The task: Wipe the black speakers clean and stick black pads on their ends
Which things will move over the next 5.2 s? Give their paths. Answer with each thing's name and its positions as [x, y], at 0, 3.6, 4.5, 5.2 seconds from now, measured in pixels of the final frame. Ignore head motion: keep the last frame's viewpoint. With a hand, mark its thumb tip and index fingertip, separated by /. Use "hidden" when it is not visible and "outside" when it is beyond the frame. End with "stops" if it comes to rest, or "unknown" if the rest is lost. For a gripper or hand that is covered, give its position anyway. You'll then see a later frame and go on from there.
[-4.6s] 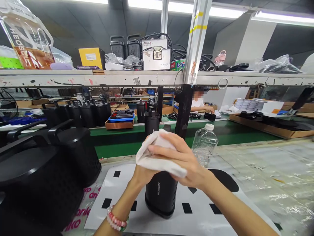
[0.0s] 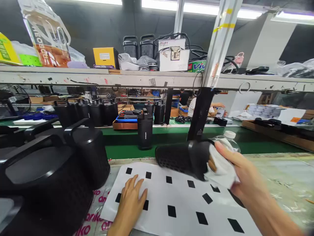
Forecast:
black speaker with handle: [184, 158] [153, 129] stops
black speaker with handle: [145, 131] [133, 133] [145, 141] [157, 162]
white wiping cloth: [221, 168] [134, 114] [181, 185] [181, 185]
left hand: [143, 188]/[143, 179] [51, 134]/[58, 131] [151, 137]/[130, 120] [165, 151]/[152, 129]
right hand: [204, 138]/[204, 151] [131, 109]/[132, 111] [212, 183]/[209, 184] [246, 201]/[224, 189]

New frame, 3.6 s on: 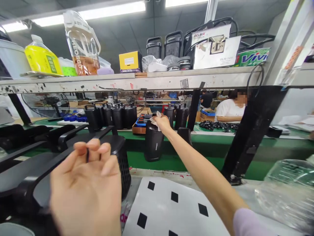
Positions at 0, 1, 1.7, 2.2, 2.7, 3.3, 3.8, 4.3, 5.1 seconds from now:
black speaker with handle: [154, 141] [174, 156] [190, 186] [190, 187] [189, 184] [188, 181] [244, 206] outside outside
white wiping cloth: [156, 120] [226, 226] [226, 226] [226, 226] [226, 226] [226, 226] [226, 226] hidden hidden
left hand: [78, 149]/[85, 145] [191, 159]/[162, 133] [211, 180]/[188, 145] [208, 181]/[186, 144] [207, 178]/[186, 144] [205, 176]/[182, 142] outside/[249, 189] outside/[246, 228] outside
right hand: [154, 115]/[155, 117] outside outside outside outside unknown

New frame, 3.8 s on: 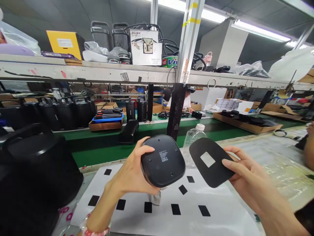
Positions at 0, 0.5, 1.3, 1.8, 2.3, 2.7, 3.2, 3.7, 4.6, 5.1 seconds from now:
black speaker with handle: [161, 161] [156, 183] [152, 188] [146, 185] [149, 185] stops
black pad with square cutout: [211, 161] [210, 151] [213, 184] [167, 194] [156, 190] [155, 188] [154, 188] stops
left hand: [155, 181]/[152, 148] [150, 205]/[145, 170] [144, 201]/[140, 177] [150, 209]/[137, 161] [149, 208]/[135, 159] [149, 207]/[134, 159] [149, 208]/[135, 159] [149, 206]/[135, 159] [148, 201]/[133, 161] [150, 209]/[139, 175]
right hand: [219, 158]/[221, 149] [219, 159]/[230, 164] [224, 168]/[241, 172] [177, 168]/[188, 176] [167, 168]/[180, 174] [166, 166]/[178, 172] [165, 166]/[177, 173] stops

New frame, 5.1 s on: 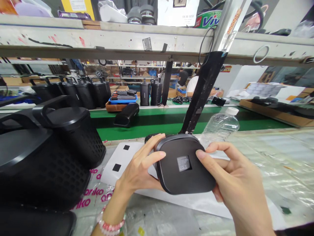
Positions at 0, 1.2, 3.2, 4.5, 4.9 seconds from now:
black speaker with handle: [176, 163] [163, 154] [175, 171] hidden hidden
black pad with square cutout: [186, 165] [166, 153] [212, 209] hidden hidden
left hand: [174, 184]/[168, 152] [162, 174]/[150, 149] [185, 209]/[208, 225] unknown
right hand: [197, 146]/[207, 155] [182, 147]/[176, 129] unknown

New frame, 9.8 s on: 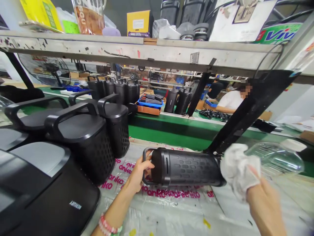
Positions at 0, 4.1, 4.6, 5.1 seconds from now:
black speaker with handle: [184, 168] [181, 175] [182, 174] [182, 173]
white wiping cloth: [239, 169] hidden hidden [184, 166]
clear plastic bottle with white cap: [272, 159] hidden [267, 170] [267, 170]
left hand: [154, 165]/[156, 152] [150, 164]/[152, 152] [149, 154]/[152, 152] [151, 155]/[153, 154]

